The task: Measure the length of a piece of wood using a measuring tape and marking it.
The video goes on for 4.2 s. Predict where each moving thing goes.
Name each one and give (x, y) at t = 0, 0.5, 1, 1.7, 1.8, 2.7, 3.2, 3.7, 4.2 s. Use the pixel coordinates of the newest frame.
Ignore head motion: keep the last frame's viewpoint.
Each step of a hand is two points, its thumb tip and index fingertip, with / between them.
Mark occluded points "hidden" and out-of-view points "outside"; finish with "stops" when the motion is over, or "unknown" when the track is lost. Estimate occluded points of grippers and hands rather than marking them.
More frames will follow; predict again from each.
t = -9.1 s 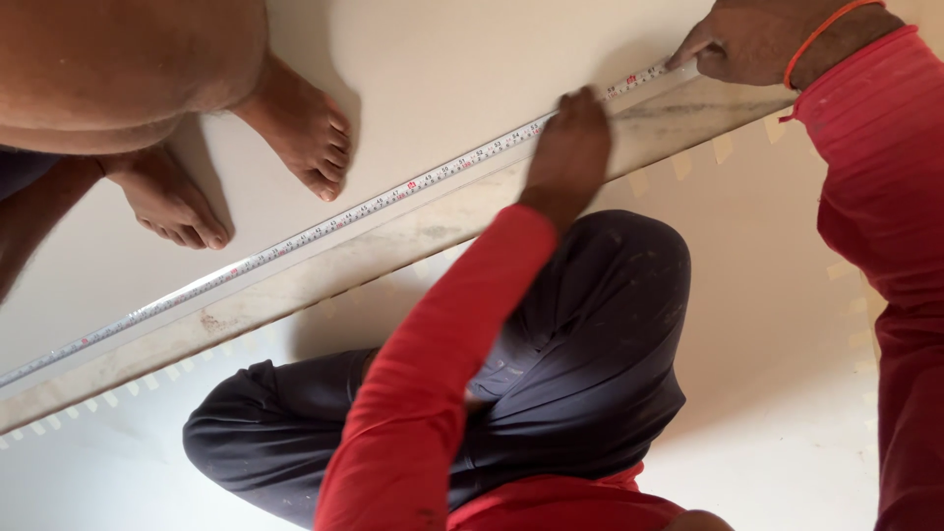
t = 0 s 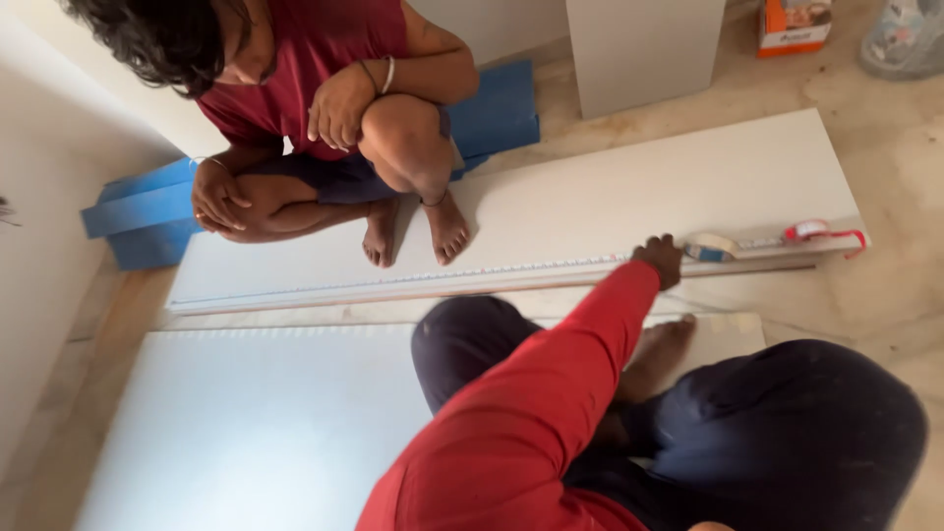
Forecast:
measuring tape with red and white case: (516, 268) (478, 278) (499, 288) (548, 269) (552, 263) (548, 268) (548, 266) (559, 267) (569, 266)
left hand: (670, 272)/(676, 259) (704, 269)/(707, 261) (690, 298)/(691, 288) (669, 277)/(674, 261) (667, 273)/(673, 263) stops

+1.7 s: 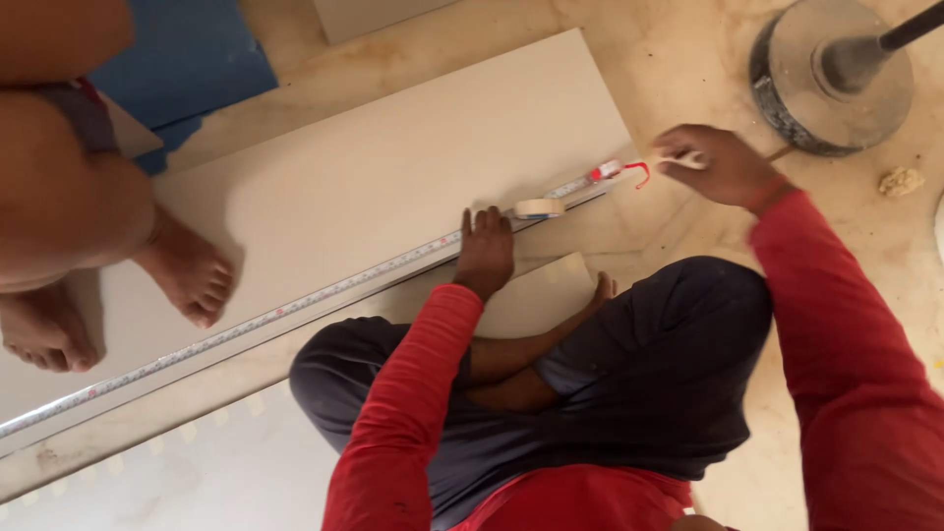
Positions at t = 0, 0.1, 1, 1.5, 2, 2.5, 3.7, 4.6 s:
measuring tape with red and white case: (369, 273) (376, 270) (371, 275) (370, 274) (384, 269) (394, 263) (386, 267) (394, 263)
right hand: (663, 169)/(658, 143) (637, 179)/(631, 148) (592, 185)/(597, 170) (589, 177)/(596, 173) (648, 145)/(649, 143) (655, 144)/(652, 146) (662, 166)/(658, 155) (662, 166)/(653, 145)

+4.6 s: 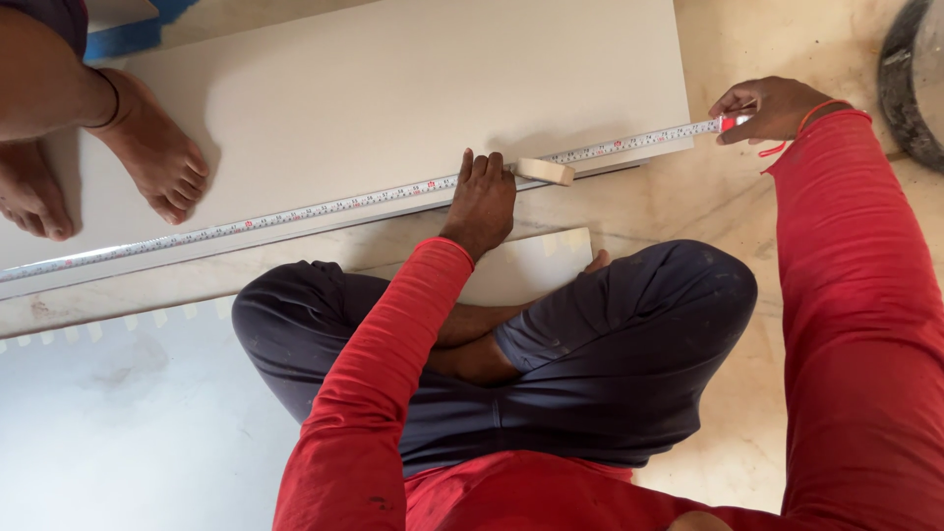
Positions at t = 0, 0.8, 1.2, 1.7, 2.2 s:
right hand: (719, 149)/(717, 119) (724, 121)/(723, 120) (722, 115)/(724, 118) (695, 121)/(700, 124) (694, 128)/(702, 123)

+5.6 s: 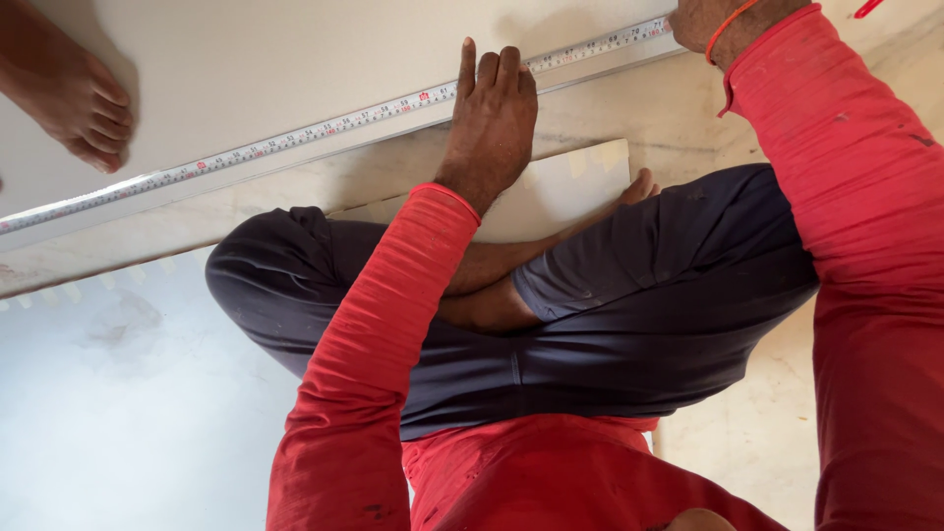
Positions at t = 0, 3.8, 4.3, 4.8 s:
measuring tape with red and white case: (369, 115) (379, 119) (372, 115) (418, 97)
left hand: (513, 102)/(513, 69) (657, 70)/(673, 25) (660, 65)/(676, 33) (677, 58)/(694, 29)

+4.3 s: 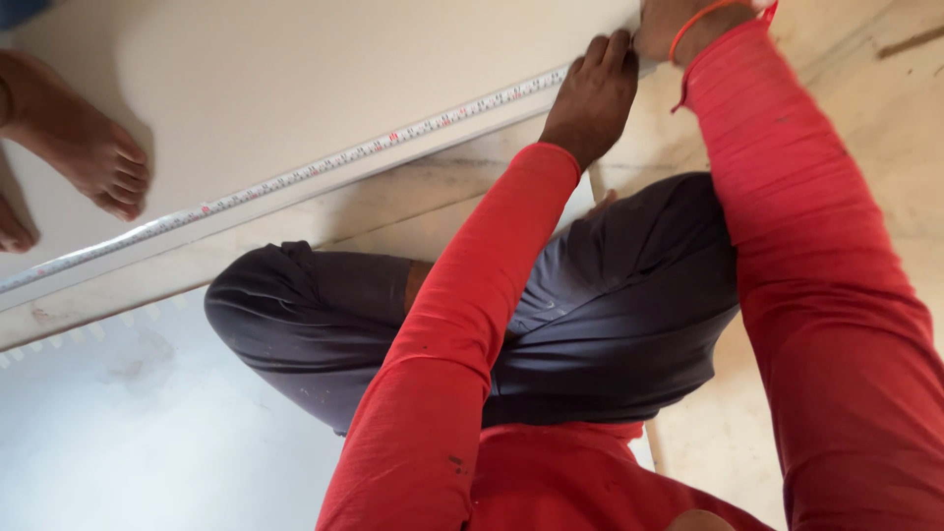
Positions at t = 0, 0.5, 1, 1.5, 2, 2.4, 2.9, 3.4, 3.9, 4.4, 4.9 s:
measuring tape with red and white case: (361, 150) (399, 131) (380, 136) (366, 149) (350, 155) (353, 162) (485, 96) (577, 69) (568, 73) (493, 99) (325, 143)
left hand: (615, 88)/(626, 59) (629, 81)/(641, 55) (535, 114)/(559, 77) (594, 102)/(605, 65) (647, 81)/(647, 65) (588, 94)/(592, 62) (430, 150)/(437, 122) (544, 113)/(562, 74) (571, 108)/(589, 62) (585, 91)/(603, 61) (578, 89)/(596, 54)

